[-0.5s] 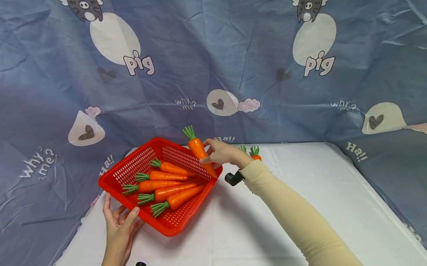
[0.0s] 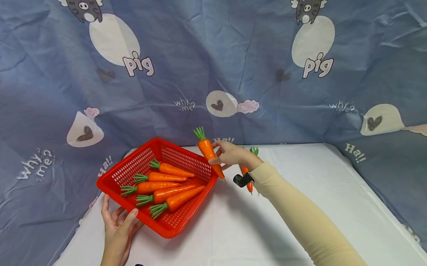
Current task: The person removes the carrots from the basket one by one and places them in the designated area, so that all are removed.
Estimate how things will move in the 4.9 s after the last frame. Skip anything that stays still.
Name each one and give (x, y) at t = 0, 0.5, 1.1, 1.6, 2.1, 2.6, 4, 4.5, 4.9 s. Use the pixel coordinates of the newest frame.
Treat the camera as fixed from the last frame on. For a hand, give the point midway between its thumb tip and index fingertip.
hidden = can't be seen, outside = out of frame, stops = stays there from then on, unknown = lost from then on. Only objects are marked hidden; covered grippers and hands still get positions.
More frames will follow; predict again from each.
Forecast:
orange carrot with green top: (211, 157) (221, 156) (233, 156) (243, 156) (253, 158) (259, 160) (269, 167) (269, 173) (269, 174)
right hand: (205, 156) (215, 156) (228, 155) (238, 155) (247, 156) (254, 158) (264, 166) (264, 172) (263, 174)

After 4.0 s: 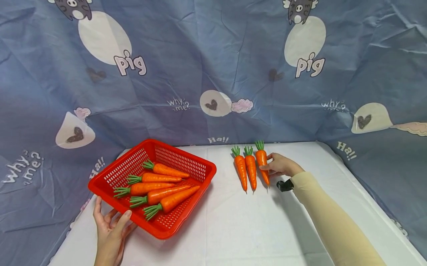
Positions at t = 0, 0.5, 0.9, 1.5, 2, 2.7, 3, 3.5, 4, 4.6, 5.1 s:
right hand: (258, 165) (259, 171) (257, 173) (258, 174) (259, 174) (259, 170) (260, 163) (248, 153) (226, 149) (201, 153) (181, 161)

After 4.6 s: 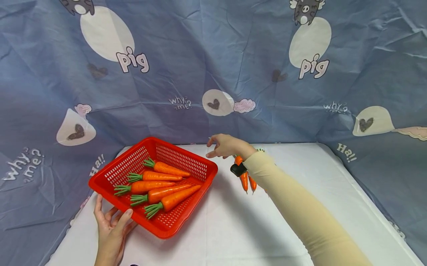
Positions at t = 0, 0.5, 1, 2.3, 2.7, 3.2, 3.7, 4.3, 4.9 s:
orange carrot with green top: (177, 198) (177, 198) (177, 198) (174, 199) (175, 201) (175, 201) (175, 198) (177, 191) (181, 174)
right hand: (203, 153) (183, 160) (169, 172) (163, 200) (165, 203) (167, 204) (165, 200) (166, 191) (170, 175)

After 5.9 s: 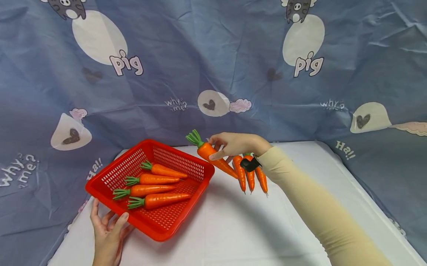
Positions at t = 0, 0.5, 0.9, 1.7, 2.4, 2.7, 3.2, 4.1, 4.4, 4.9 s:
orange carrot with green top: (215, 158) (235, 153) (243, 151) (261, 154) (271, 160) (273, 162) (275, 167) (273, 171) stops
right hand: (204, 153) (226, 148) (234, 146) (251, 148) (263, 153) (266, 156) (268, 160) (267, 164) stops

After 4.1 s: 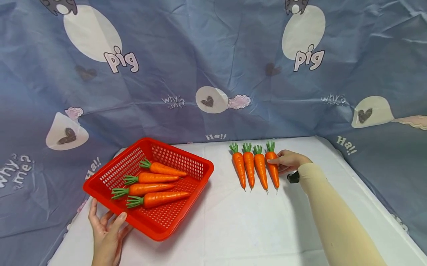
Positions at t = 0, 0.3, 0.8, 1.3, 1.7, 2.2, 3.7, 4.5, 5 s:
right hand: (266, 161) (265, 161) (266, 161) (269, 160) (268, 154) (258, 146) (183, 153) (164, 171) (157, 180)

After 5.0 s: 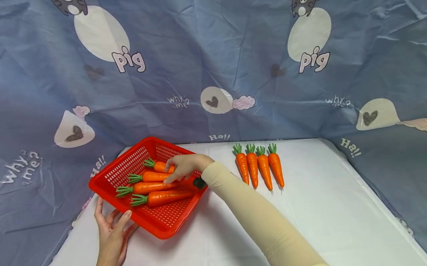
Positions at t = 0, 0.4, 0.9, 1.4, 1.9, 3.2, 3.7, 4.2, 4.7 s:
orange carrot with green top: (167, 197) (167, 197) (166, 197) (166, 197) (166, 197) (160, 185) (165, 178) (171, 172) (180, 167)
right hand: (161, 179) (161, 189) (158, 195) (161, 198) (161, 199) (154, 185) (157, 177) (165, 171) (175, 166)

